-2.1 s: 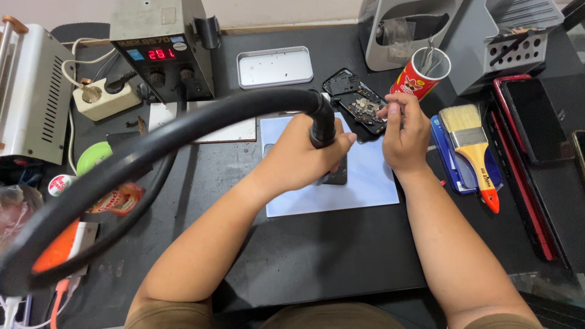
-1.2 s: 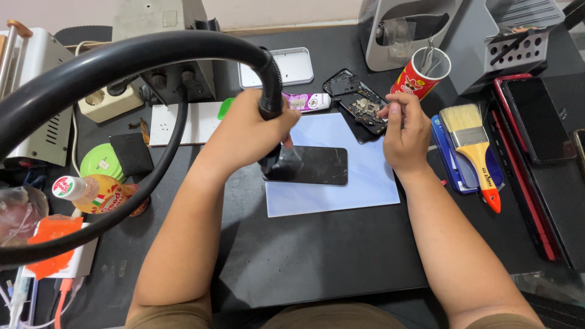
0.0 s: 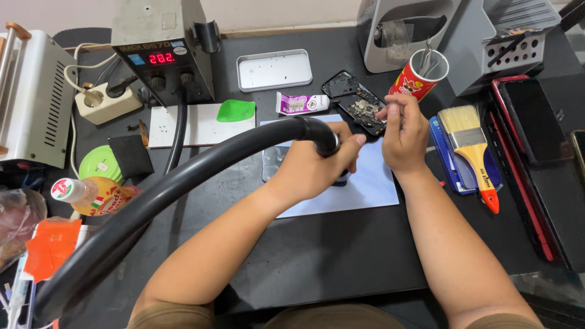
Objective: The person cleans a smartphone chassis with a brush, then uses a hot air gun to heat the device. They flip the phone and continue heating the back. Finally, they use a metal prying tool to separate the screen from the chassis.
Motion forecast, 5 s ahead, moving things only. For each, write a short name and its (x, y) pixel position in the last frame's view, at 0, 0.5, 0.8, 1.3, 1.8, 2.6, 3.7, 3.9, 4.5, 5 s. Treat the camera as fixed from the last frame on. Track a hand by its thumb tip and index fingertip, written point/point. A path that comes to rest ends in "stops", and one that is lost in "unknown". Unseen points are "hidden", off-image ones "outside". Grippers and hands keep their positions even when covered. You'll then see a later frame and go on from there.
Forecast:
black hot air gun with hose: (328, 146) (329, 147) (297, 129) (262, 107) (291, 121) (305, 140) (292, 119) (315, 139) (296, 139) (237, 96)
left hand: (362, 140)/(351, 161) (359, 151)/(341, 164) (327, 134)/(311, 150) (287, 104)/(277, 122) (323, 106)/(314, 127) (336, 140)/(322, 158) (323, 107)/(316, 127) (350, 127)/(340, 147) (329, 140)/(316, 160) (268, 87)/(262, 113)

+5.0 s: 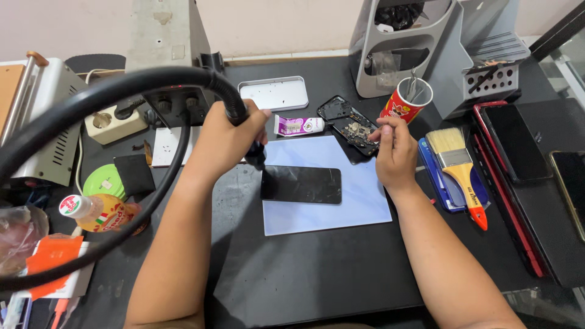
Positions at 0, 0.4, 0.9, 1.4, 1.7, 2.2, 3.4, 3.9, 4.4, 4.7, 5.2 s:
black hot air gun with hose: (239, 119) (277, 132) (328, 171) (252, 182) (208, 172) (251, 132) (247, 176) (241, 139) (328, 146) (315, 175) (220, 169)
left hand: (268, 111)/(262, 134) (304, 119)/(299, 138) (358, 165)/(346, 181) (276, 156)/(276, 188) (227, 138)/(231, 174) (268, 104)/(268, 135) (268, 151)/(267, 174) (258, 112)/(257, 144) (351, 126)/(344, 154) (341, 156)/(329, 184) (237, 143)/(237, 169)

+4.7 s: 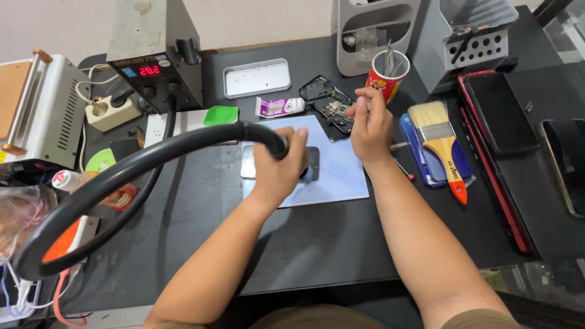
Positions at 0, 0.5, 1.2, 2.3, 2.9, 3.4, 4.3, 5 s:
black hot air gun with hose: (281, 150) (190, 147) (292, 128) (195, 131) (300, 123) (246, 156) (260, 118) (225, 163)
left hand: (305, 131)/(295, 158) (206, 122)/(208, 146) (315, 108)/(311, 131) (212, 106)/(209, 129) (324, 105)/(316, 133) (269, 139)/(263, 149) (282, 95)/(276, 118) (250, 143)/(244, 168)

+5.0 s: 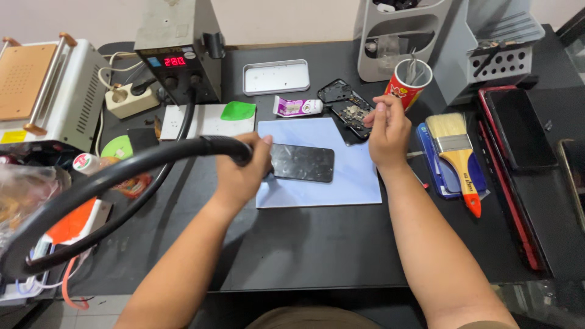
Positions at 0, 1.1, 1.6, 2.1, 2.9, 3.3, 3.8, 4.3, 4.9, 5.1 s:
black hot air gun with hose: (245, 156) (324, 129) (248, 151) (239, 120) (294, 152) (220, 148) (260, 116) (291, 161) (210, 134) (233, 118)
left hand: (270, 138)/(263, 163) (351, 117)/(336, 139) (270, 131)/(266, 151) (258, 99)/(254, 125) (320, 135)/(309, 157) (243, 128)/(238, 151) (280, 97)/(277, 110) (320, 150)/(307, 173) (227, 111)/(225, 137) (252, 94)/(248, 120)

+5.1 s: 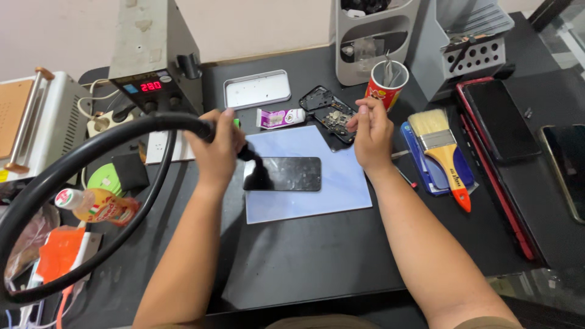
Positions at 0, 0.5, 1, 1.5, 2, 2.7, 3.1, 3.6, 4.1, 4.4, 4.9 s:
black hot air gun with hose: (214, 135) (297, 157) (216, 181) (245, 131) (264, 173) (212, 144) (301, 137) (249, 175) (214, 150) (248, 131) (288, 185)
left hand: (231, 111)/(229, 136) (325, 141)/(309, 167) (238, 158)/(235, 187) (263, 110)/(260, 131) (290, 155)/(278, 181) (229, 124)/(225, 143) (325, 122)/(319, 142) (276, 156)/(265, 182) (233, 128)/(227, 153) (269, 112)/(266, 131) (317, 165)/(304, 188)

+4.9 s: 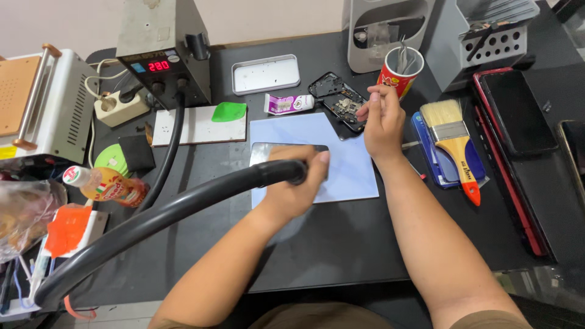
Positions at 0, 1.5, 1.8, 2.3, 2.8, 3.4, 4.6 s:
black hot air gun with hose: (297, 173) (286, 177) (224, 165) (229, 129) (300, 148) (222, 157) (247, 170)
left hand: (328, 153)/(314, 176) (314, 159)/(302, 180) (249, 143)/(244, 168) (249, 107)/(245, 127) (327, 132)/(313, 159) (243, 135)/(239, 161) (272, 150)/(263, 177)

